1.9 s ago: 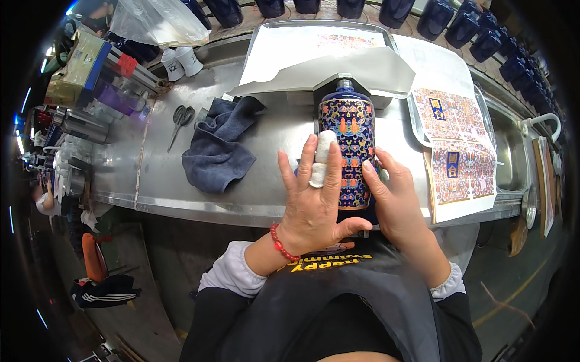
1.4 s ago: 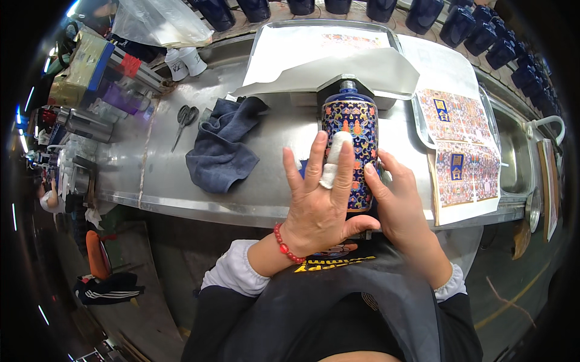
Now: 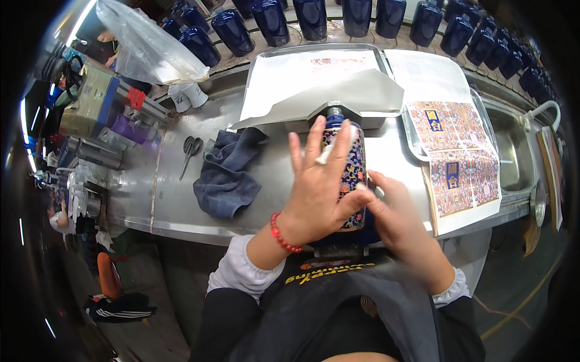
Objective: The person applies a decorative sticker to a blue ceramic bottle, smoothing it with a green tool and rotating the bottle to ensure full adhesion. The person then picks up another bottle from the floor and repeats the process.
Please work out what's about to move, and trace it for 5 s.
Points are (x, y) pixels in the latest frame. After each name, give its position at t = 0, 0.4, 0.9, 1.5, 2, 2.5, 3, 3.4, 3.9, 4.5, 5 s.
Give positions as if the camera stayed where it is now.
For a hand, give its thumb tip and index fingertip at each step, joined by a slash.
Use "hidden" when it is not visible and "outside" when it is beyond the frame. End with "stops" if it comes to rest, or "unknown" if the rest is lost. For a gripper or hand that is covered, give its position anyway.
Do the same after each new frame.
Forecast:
green scraper tool: (374, 189) (356, 216) (367, 125) (352, 209) (376, 206) (388, 216) (376, 231) (378, 227) (379, 227) (380, 225) (389, 223)
left hand: (374, 204)/(342, 128) (347, 226)/(326, 177) (341, 229)/(303, 177) (345, 229)/(307, 169) (344, 226)/(308, 170) (349, 225)/(308, 167) (348, 231)/(314, 173) (346, 229)/(311, 174) (347, 230)/(312, 174) (342, 228)/(306, 172) (335, 243)/(345, 232)
right hand: (380, 210)/(369, 187) (365, 200)/(360, 192) (367, 136)/(369, 126) (370, 214)/(364, 204) (380, 219)/(376, 206) (385, 221)/(388, 213) (384, 237)/(381, 223) (374, 239)/(360, 222) (374, 239)/(357, 225) (374, 236)/(359, 223) (389, 226)/(381, 204)

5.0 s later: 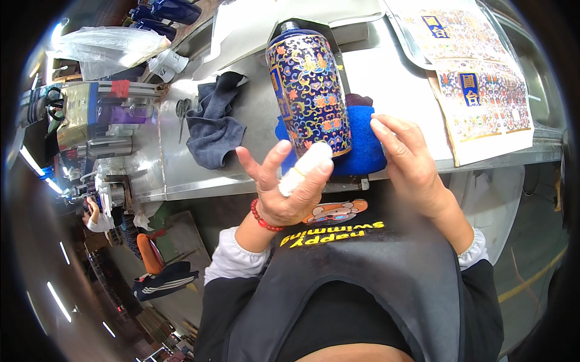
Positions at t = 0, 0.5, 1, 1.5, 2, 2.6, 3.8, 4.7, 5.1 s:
blue ceramic bottle with patterned decal: (310, 92) (302, 97) (302, 98) (298, 98) (305, 91) (310, 104) (191, 264) (230, 259) (245, 250)
green scraper tool: (389, 147) (400, 143) (353, 168) (372, 157) (356, 127) (388, 79) (374, 192) hidden hidden
left hand: (323, 177)/(328, 163) (328, 164)/(304, 117) (329, 161)/(281, 105) (333, 153)/(284, 97) (258, 63)/(278, 53) (295, 34)/(308, 47) (161, 240)/(150, 221) (231, 253)/(232, 257) (247, 242)/(247, 246)
right hand: (393, 153)/(371, 123) (389, 148)/(387, 120) (375, 169)/(369, 162) (368, 149)/(369, 140) (355, 117)/(353, 103) (382, 73)/(381, 65) (388, 187)/(357, 178) (231, 164)/(211, 165) (225, 148)/(204, 149)

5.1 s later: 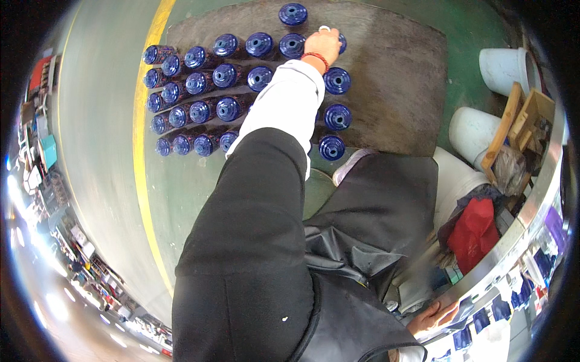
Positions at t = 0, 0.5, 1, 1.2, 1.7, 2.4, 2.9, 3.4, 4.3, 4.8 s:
blue ceramic bottle with patterned decal: (228, 47) (230, 46) (217, 39) (180, 39) outside outside outside outside outside outside
green scraper tool: hidden hidden hidden hidden (376, 273) (362, 321) (362, 339) outside outside outside
left hand: (341, 43)/(333, 37) (233, 43)/(224, 39) (215, 35)/(206, 31) (177, 40)/(169, 33) (189, 246)/(202, 222) outside/(309, 350) outside outside outside/(414, 352) (366, 348)/(391, 361)
right hand: (441, 304)/(459, 301) (444, 304)/(461, 302) (443, 300)/(459, 297) (444, 297)/(462, 293) (365, 271)/(379, 245) (366, 320)/(375, 298) (365, 337)/(378, 321) outside outside/(370, 358) (372, 360)/(384, 359)

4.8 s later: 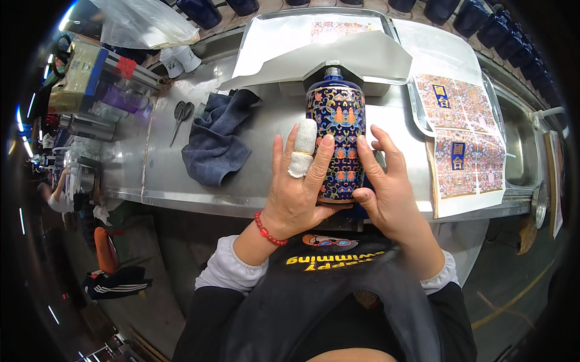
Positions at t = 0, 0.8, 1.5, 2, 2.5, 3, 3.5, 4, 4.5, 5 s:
green scraper tool: (380, 159) (372, 153) (379, 143) (374, 136) (373, 148) (372, 140) (371, 132) stops
left hand: (346, 204)/(332, 139) (345, 210)/(340, 138) (350, 210)/(330, 122) (352, 197)/(334, 115) (345, 200)/(327, 131) (328, 166)/(301, 107) (333, 130)/(305, 94) stops
right hand: (350, 191)/(358, 141) (345, 187)/(351, 138) (347, 176)/(355, 126) (342, 170)/(351, 118) (345, 183)/(351, 134) (355, 170)/(365, 123) (350, 135)/(342, 105) (351, 136)/(340, 109) (349, 134)/(339, 108) (345, 135)/(340, 112)

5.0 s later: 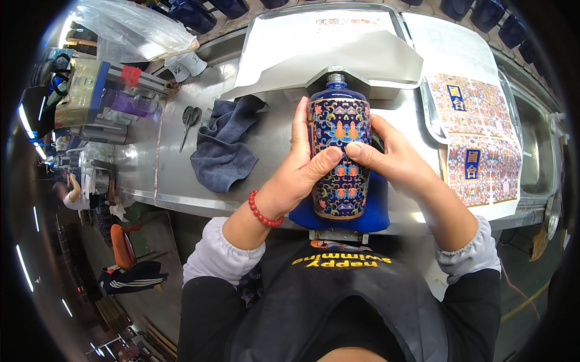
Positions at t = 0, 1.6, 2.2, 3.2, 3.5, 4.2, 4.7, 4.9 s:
left hand: (337, 147)/(307, 101) (335, 147)/(309, 102) (360, 167)/(302, 95) (361, 156)/(306, 100) (354, 152)/(307, 101) (333, 152)/(307, 107) (335, 164)/(306, 106) (337, 164)/(309, 103)
right hand: (349, 149)/(346, 120) (354, 147)/(348, 119) (371, 132)/(352, 115) (374, 137)/(356, 111) (369, 139)/(359, 111) (350, 143)/(346, 122) (356, 162)/(349, 122) (349, 162)/(347, 119)

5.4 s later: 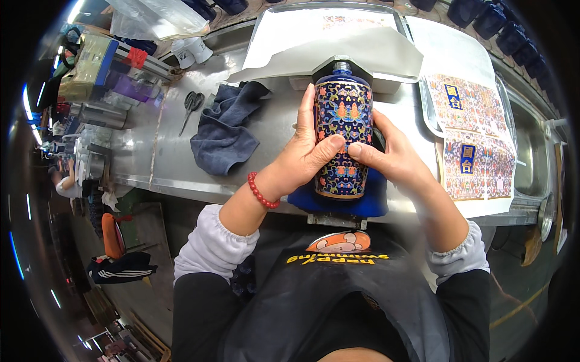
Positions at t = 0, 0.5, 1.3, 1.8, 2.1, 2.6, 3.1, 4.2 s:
left hand: (341, 138)/(312, 86) (346, 153)/(309, 89) (359, 175)/(306, 96) (356, 145)/(311, 87) (364, 135)/(310, 81) (335, 122)/(312, 79) (345, 123)/(321, 75) (320, 104)/(314, 78)
right hand: (349, 148)/(350, 110) (353, 165)/(355, 109) (360, 157)/(361, 107) (369, 138)/(362, 112) (370, 135)/(362, 115) (369, 133)/(358, 108) (367, 132)/(353, 110) (363, 137)/(359, 110)

